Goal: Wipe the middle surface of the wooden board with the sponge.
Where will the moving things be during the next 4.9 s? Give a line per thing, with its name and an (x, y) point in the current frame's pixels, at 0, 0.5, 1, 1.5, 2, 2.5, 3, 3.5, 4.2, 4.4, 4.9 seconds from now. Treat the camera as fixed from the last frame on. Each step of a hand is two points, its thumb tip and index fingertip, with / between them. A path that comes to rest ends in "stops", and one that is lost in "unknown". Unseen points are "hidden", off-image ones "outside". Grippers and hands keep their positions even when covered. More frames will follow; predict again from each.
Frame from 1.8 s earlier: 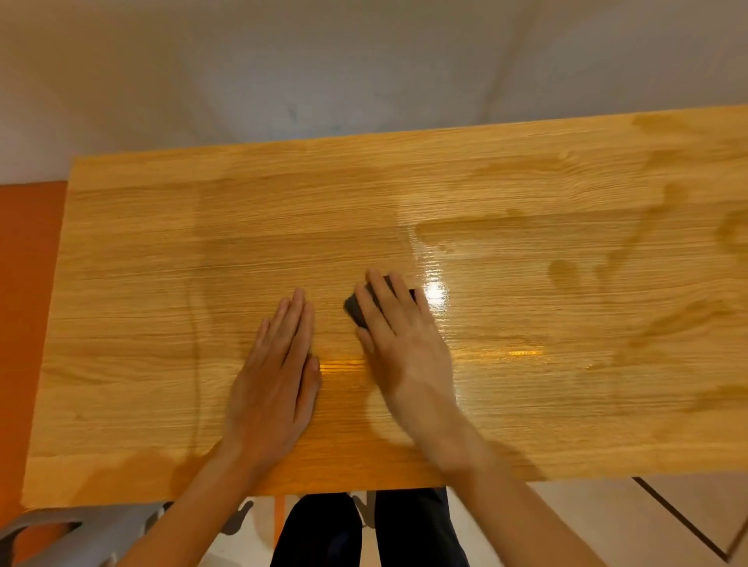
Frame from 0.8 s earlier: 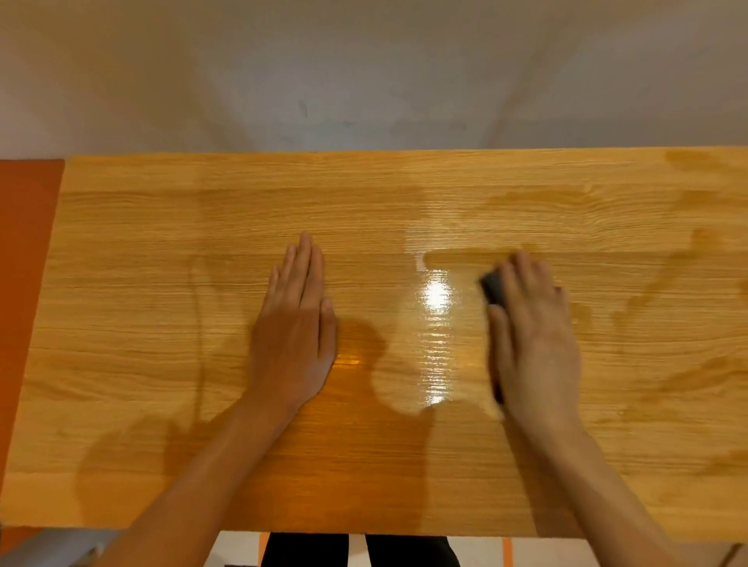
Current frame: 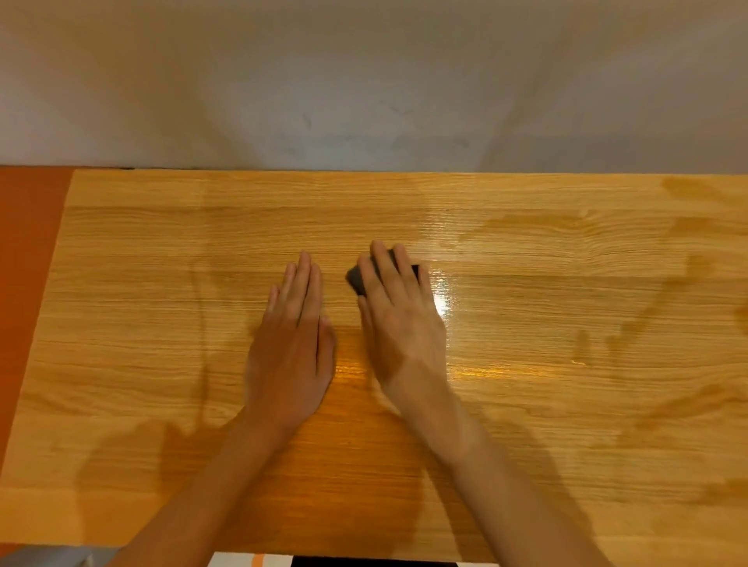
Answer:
dark gray sponge: (386, 292) (372, 273) (394, 247) (397, 225) (440, 206) (484, 189) (531, 275) (508, 310) (557, 229) (576, 243) (579, 260)
left hand: (326, 314)/(315, 265) (326, 315)/(315, 268) (333, 240)/(321, 196) (334, 238)/(321, 196) (391, 233)/(378, 190) (392, 231)/(379, 188) (389, 233)/(380, 188) (394, 233)/(378, 190) (453, 318)/(442, 266) (453, 326)/(440, 274) (454, 326)/(440, 275)
right hand: (369, 298)/(367, 252) (358, 268)/(361, 231) (380, 241)/(387, 205) (384, 219)/(392, 182) (430, 197)/(433, 163) (463, 159)/(463, 157) (514, 275)/(520, 232) (487, 312)/(488, 267) (543, 218)/(550, 179) (560, 234)/(573, 193) (566, 248)/(579, 208)

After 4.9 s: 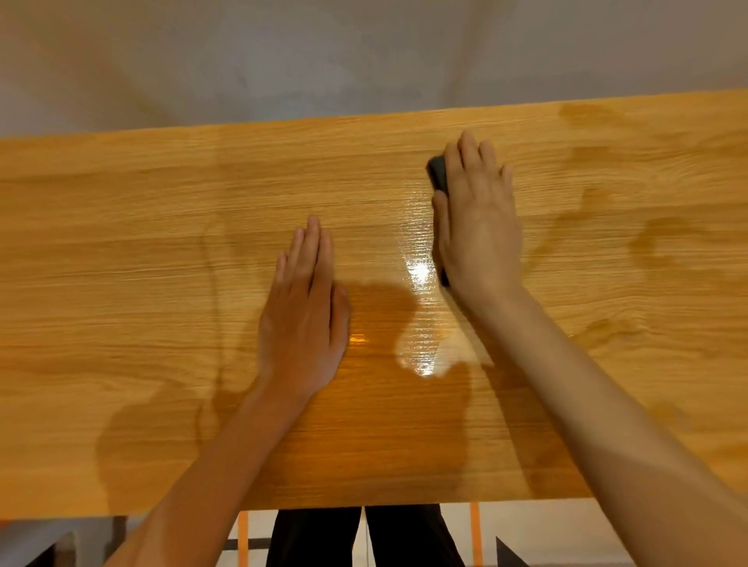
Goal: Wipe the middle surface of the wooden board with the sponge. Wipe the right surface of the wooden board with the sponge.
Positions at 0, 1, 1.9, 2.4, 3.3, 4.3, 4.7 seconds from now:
dark gray sponge: (464, 199) (451, 305) (524, 370) (523, 412) (536, 468) (592, 479) (572, 488)
left hand: (336, 278)/(320, 227) (296, 354)/(285, 303) (299, 356)/(285, 303) (299, 356)/(285, 303) (346, 421)/(338, 368) (350, 427)/(341, 368) (354, 426)/(343, 366)
right hand: (447, 187)/(461, 141) (437, 297)/(448, 253) (512, 361)/(547, 324) (509, 404)/(542, 363) (519, 465)/(520, 425) (580, 475)/(598, 455) (563, 494)/(569, 455)

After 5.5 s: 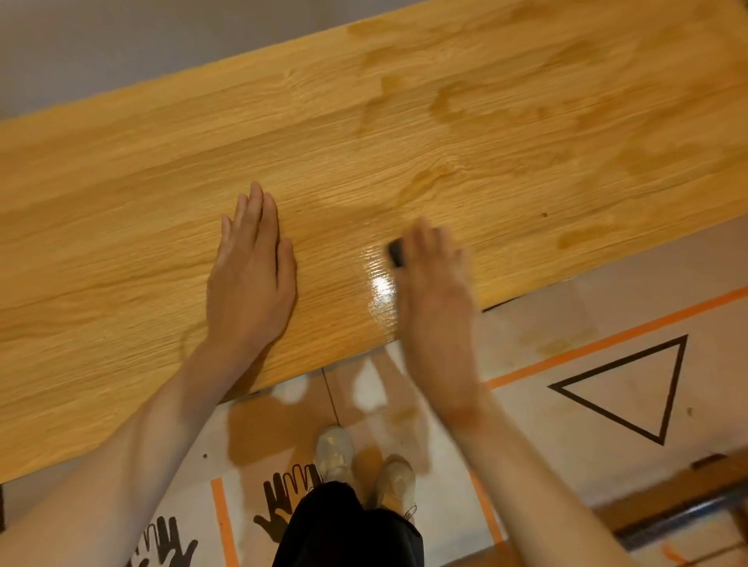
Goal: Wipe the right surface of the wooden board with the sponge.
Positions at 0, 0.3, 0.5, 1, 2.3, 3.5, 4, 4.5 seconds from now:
dark gray sponge: (423, 274) (478, 238) (414, 250) (360, 240) (459, 129) (398, 104) (376, 112) (338, 106)
left hand: (279, 235)/(260, 191) (281, 235)/(260, 191) (279, 236)/(259, 193) (278, 233)/(259, 188) (284, 240)/(268, 196) (240, 132)/(218, 101) stops
right hand: (403, 271)/(403, 228) (463, 227)/(465, 193) (397, 240)/(399, 197) (341, 222)/(345, 196) (449, 120)/(453, 90) (382, 95)/(374, 64) (355, 107)/(346, 83) (314, 101)/(309, 76)

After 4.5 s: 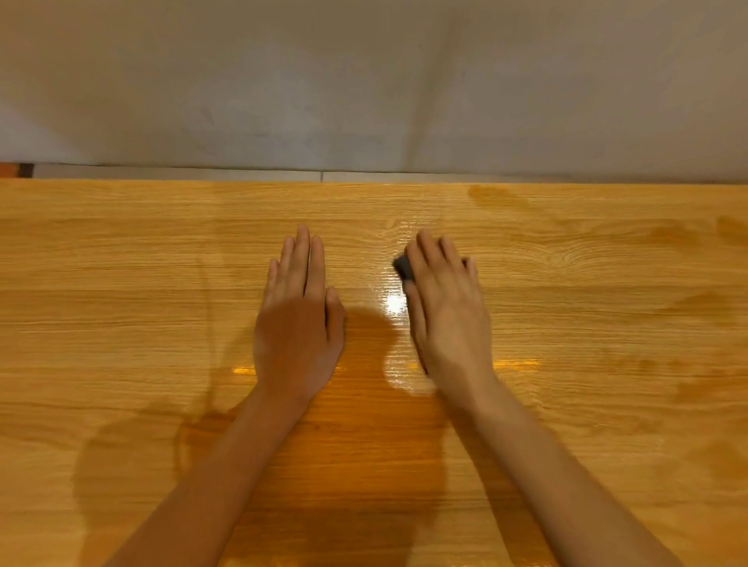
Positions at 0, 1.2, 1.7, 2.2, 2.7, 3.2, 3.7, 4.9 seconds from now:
dark gray sponge: (434, 290) (504, 243) (519, 224) (465, 201) (510, 201) (542, 204) (522, 208) (535, 335)
left hand: (325, 284)/(309, 235) (335, 287)/(334, 239) (367, 252)/(351, 207) (367, 252)/(348, 207) (365, 250)/(348, 205) (368, 252)/(348, 207) (457, 298)/(449, 247) (456, 296)/(448, 247)
right hand: (411, 279)/(413, 240) (490, 229)/(500, 195) (503, 216)/(510, 179) (447, 182)/(448, 166) (490, 168)/(492, 170) (530, 180)/(525, 166) (507, 191)/(509, 153) (513, 333)/(513, 288)

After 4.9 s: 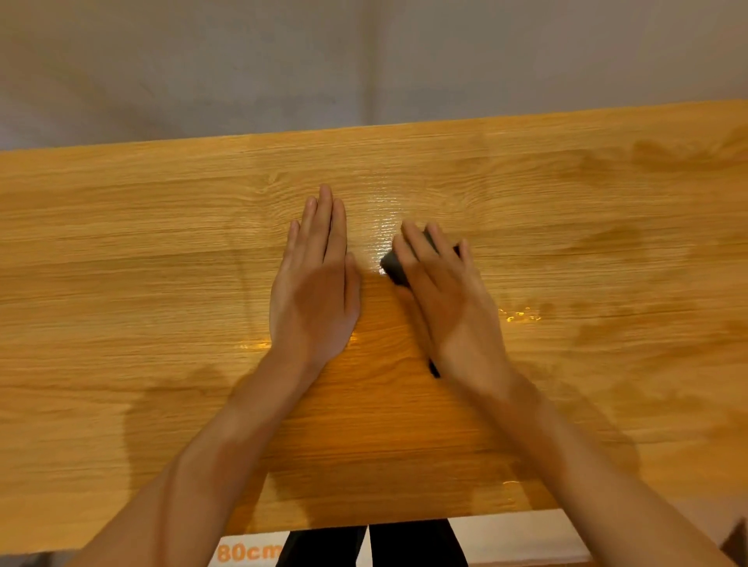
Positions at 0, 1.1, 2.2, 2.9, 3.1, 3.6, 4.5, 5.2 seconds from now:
dark gray sponge: (427, 283) (496, 270) (412, 341) (477, 378) (585, 377) (580, 414) (427, 462) (559, 494)
left hand: (342, 249)/(330, 196) (342, 245)/(328, 194) (337, 359)/(326, 307) (339, 357)/(327, 308) (335, 357)/(324, 309) (335, 359)/(324, 312) (373, 433)/(371, 380) (376, 435)/(373, 377)
right hand: (402, 283)/(403, 236) (476, 255)/(489, 212) (394, 338)/(398, 290) (459, 370)/(462, 322) (570, 365)/(601, 321) (565, 404)/(595, 361) (406, 460)/(419, 412) (552, 497)/(563, 460)

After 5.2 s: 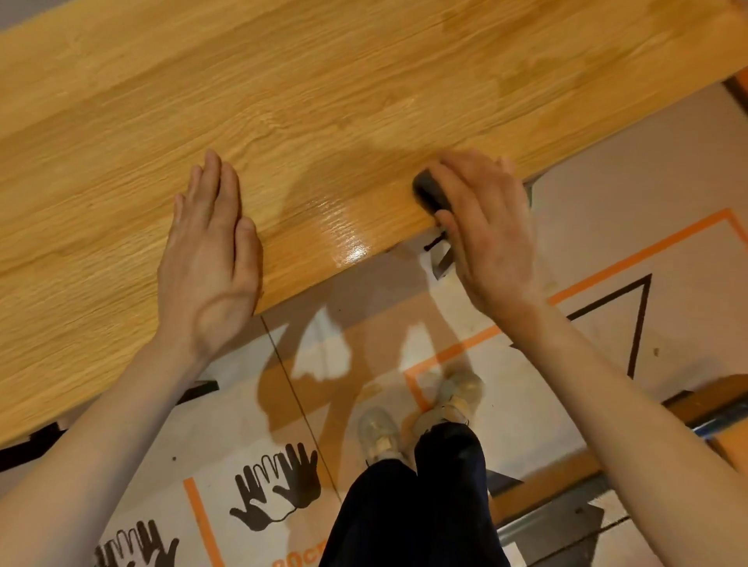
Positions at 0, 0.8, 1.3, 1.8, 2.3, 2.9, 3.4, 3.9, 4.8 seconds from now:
dark gray sponge: (453, 199) (460, 195) (460, 186) (421, 165) (425, 140) (405, 122) (394, 92) (374, 66) (335, 11)
left hand: (243, 213)/(219, 159) (327, 203)/(314, 149) (332, 205)/(316, 152) (328, 205)/(316, 154) (327, 204)/(315, 153) (330, 203)/(314, 154) (280, 59)/(260, 14) (274, 68)/(252, 21) (288, 67)/(257, 29)
right hand: (444, 201)/(441, 163) (440, 206)/(450, 166) (441, 197)/(441, 150) (408, 170)/(394, 125) (415, 141)/(386, 97) (392, 117)/(363, 63) (375, 89)/(354, 36) (362, 72)/(340, 14) (316, 24)/outside

